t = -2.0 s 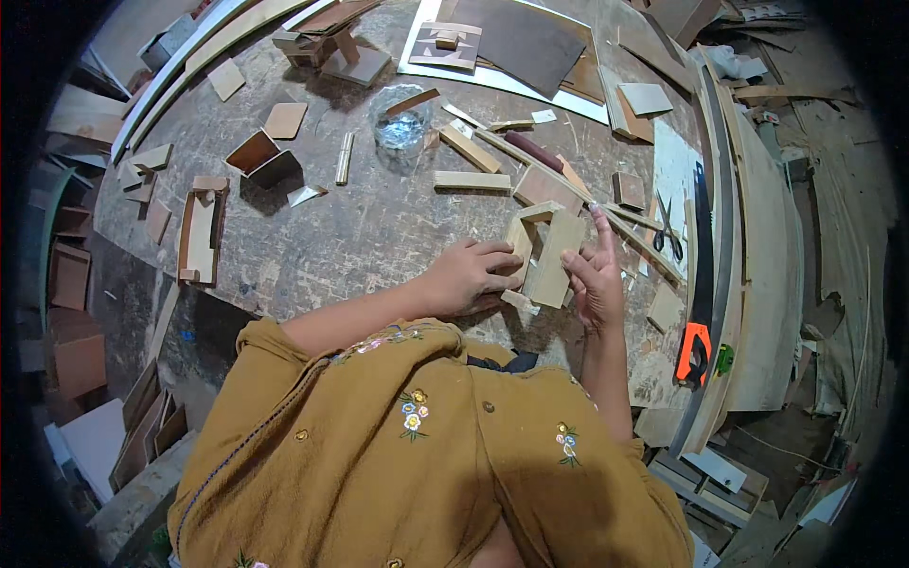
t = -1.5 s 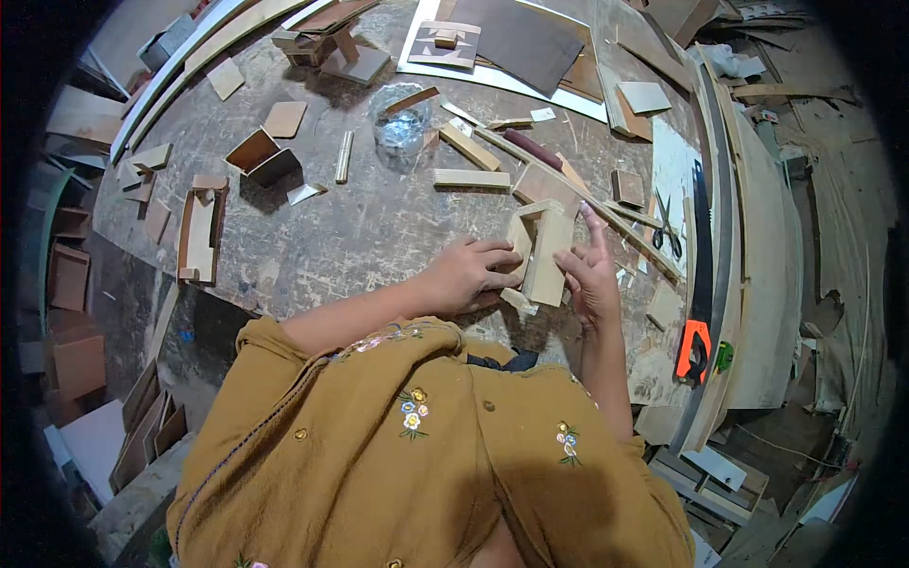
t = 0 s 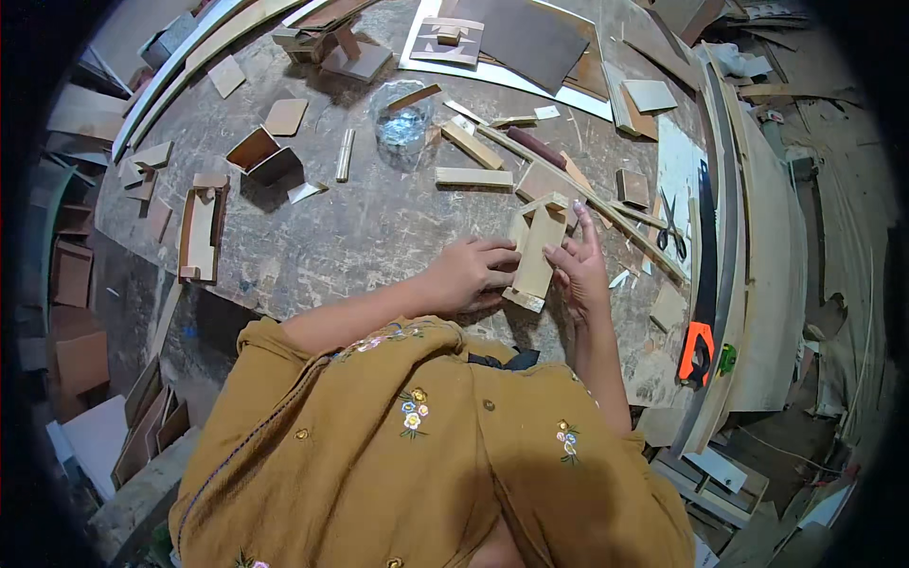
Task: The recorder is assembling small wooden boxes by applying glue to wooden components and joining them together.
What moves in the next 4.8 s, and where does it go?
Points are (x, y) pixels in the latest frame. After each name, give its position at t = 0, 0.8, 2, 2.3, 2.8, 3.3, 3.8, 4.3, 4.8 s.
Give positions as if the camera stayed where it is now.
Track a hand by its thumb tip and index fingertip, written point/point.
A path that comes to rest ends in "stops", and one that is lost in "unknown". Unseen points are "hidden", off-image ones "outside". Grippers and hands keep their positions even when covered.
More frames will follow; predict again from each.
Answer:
left hand: (494, 300)/(516, 281) (482, 297)/(504, 242) (497, 307)/(535, 204) (497, 300)/(542, 205) (497, 298)/(544, 206) (497, 297)/(534, 199) stops
right hand: (546, 248)/(576, 208) (548, 245)/(579, 207) (546, 251)/(575, 210) (547, 250)/(576, 211) (553, 245)/(576, 209) (550, 242)/(576, 203) (531, 340)/(590, 207) (555, 266)/(599, 219) (545, 259)/(584, 215)

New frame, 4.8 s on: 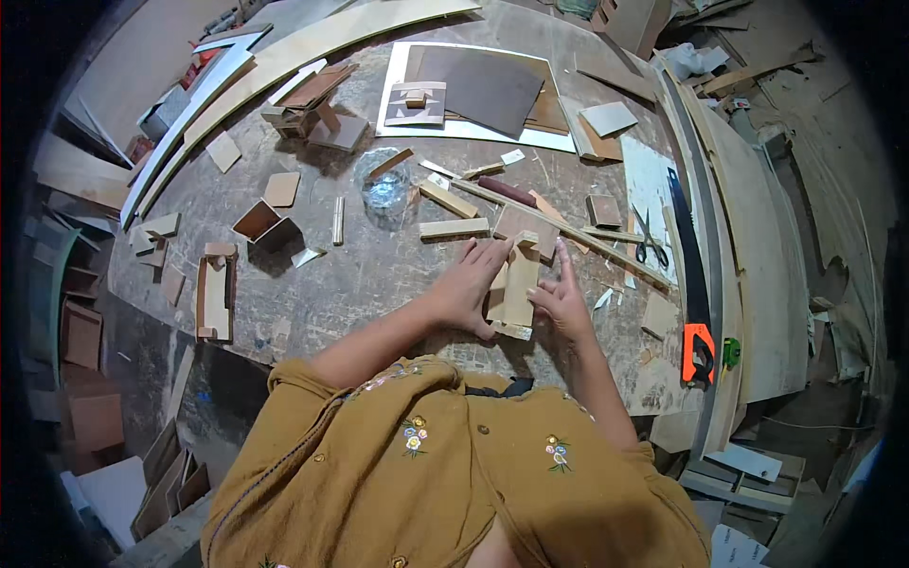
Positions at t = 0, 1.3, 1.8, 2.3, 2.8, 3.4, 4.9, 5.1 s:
U-shaped wooden box frame: (500, 291) (502, 291) (502, 291) (505, 294) (515, 300) (515, 300) (388, 275) (391, 274)
flat pale wooden panel: (520, 288) (584, 280) (580, 287) stops
left hand: (491, 329)/(506, 239) (491, 331)/(515, 238) (490, 333)/(510, 238) (492, 329)/(499, 233) (476, 290)/(482, 262) (481, 282)/(481, 268) (348, 293)/(345, 286) (344, 298)/(340, 280)
right hand: (528, 292)/(561, 245) (591, 284)/(625, 254) (537, 326)/(561, 261) (502, 340)/(539, 285) (541, 339)/(580, 291) (535, 338)/(573, 293) (438, 279)/(434, 216) (444, 286)/(446, 224)

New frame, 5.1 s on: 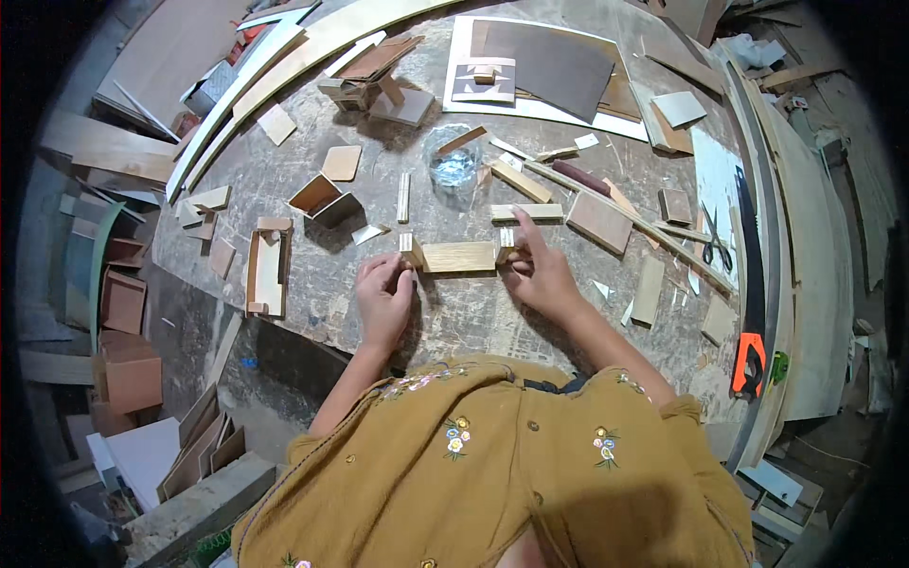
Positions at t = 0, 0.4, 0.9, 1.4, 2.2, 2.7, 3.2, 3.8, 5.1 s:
flat pale wooden panel: (648, 290) (648, 290) (652, 283) (575, 321) (488, 349) (523, 357) (606, 323) (615, 324) (604, 324)
clear plastic glue cup: (453, 162) (453, 162) (453, 162) (453, 162) (460, 166) (632, 324) (636, 347) (648, 355) (648, 355)
thin brown glue spreader stick: (460, 141) (460, 141) (460, 141) (460, 141) (465, 143) (643, 304) (643, 329) (654, 328) (698, 332)
left hand: (406, 277)/(402, 259) (420, 330)/(426, 311) (430, 326)/(437, 307) (576, 340)/(582, 286) (507, 351)/(517, 331) (516, 360)/(532, 349) (601, 326)/(593, 295) (601, 321)/(593, 299) (567, 294)/(564, 257)
right hand: (511, 272)/(518, 208) (638, 306)/(678, 266) (637, 302)/(692, 263) (551, 348)/(609, 273) (477, 152)/(504, 97) (654, 321)/(692, 270) (657, 331)/(708, 297) (660, 336)/(685, 303) (689, 351)/(703, 343)

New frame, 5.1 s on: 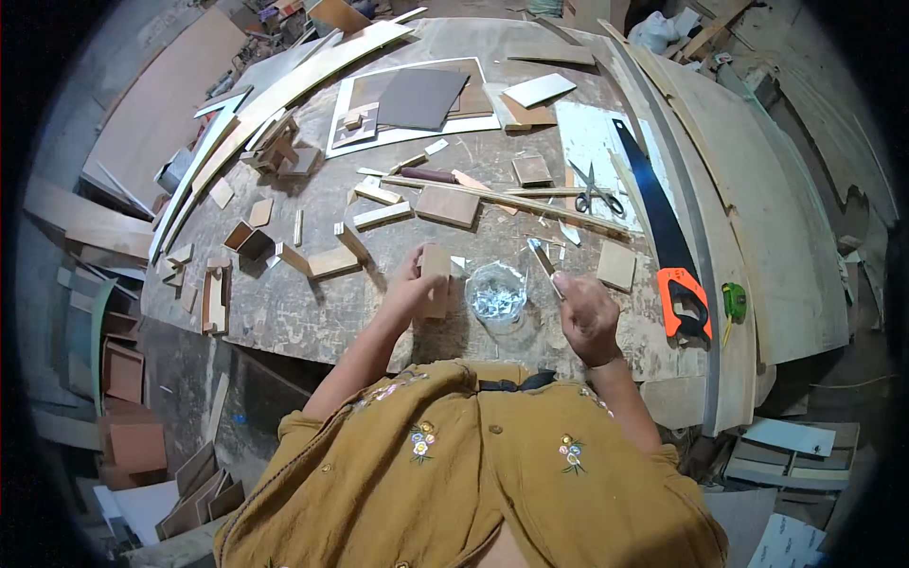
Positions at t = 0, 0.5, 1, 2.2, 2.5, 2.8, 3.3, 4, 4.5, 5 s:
clear plastic glue cup: (498, 298) (498, 298) (498, 298) (498, 298) (498, 298) (498, 298) (498, 298) (498, 298) (499, 301) (519, 254)
thin brown glue spreader stick: (545, 266) (507, 245) (500, 249) (508, 270) (506, 277) (515, 286) (522, 251) (482, 213) (466, 227) hidden
left hand: (437, 277)/(434, 248) (509, 264)/(524, 249) (493, 264)/(508, 265) (498, 279)/(500, 269) (498, 293)/(499, 284) (494, 299)/(498, 290) (502, 259)/(505, 249) (472, 234)/(474, 220) (460, 268)/(458, 261) (498, 262)/(501, 214)
right hand: (569, 298)/(556, 276) (524, 300)/(513, 278) (531, 281)/(508, 253) (526, 282)/(521, 265) (520, 303)/(527, 284) (530, 303)/(527, 291) (535, 259)/(546, 251) (573, 250)/(548, 222) (521, 293)/(525, 252) (528, 259)/(552, 218)

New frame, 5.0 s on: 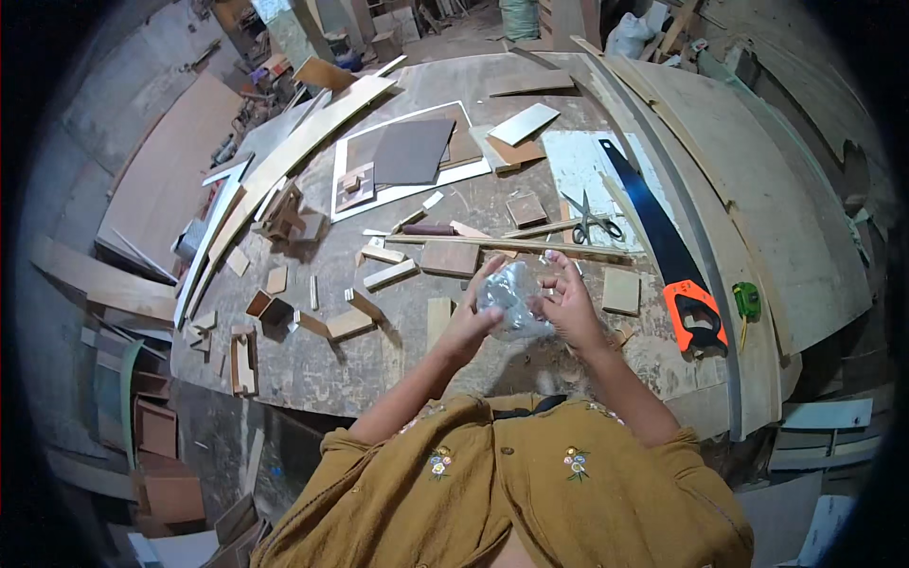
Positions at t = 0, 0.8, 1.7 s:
clear plastic glue cup: (514, 300) (505, 299) (489, 283)
left hand: (495, 310)/(496, 260) (476, 278)/(499, 260) (462, 269)/(478, 243)
right hand: (527, 300)/(547, 255) (534, 313)/(535, 306) (538, 313)/(520, 293)

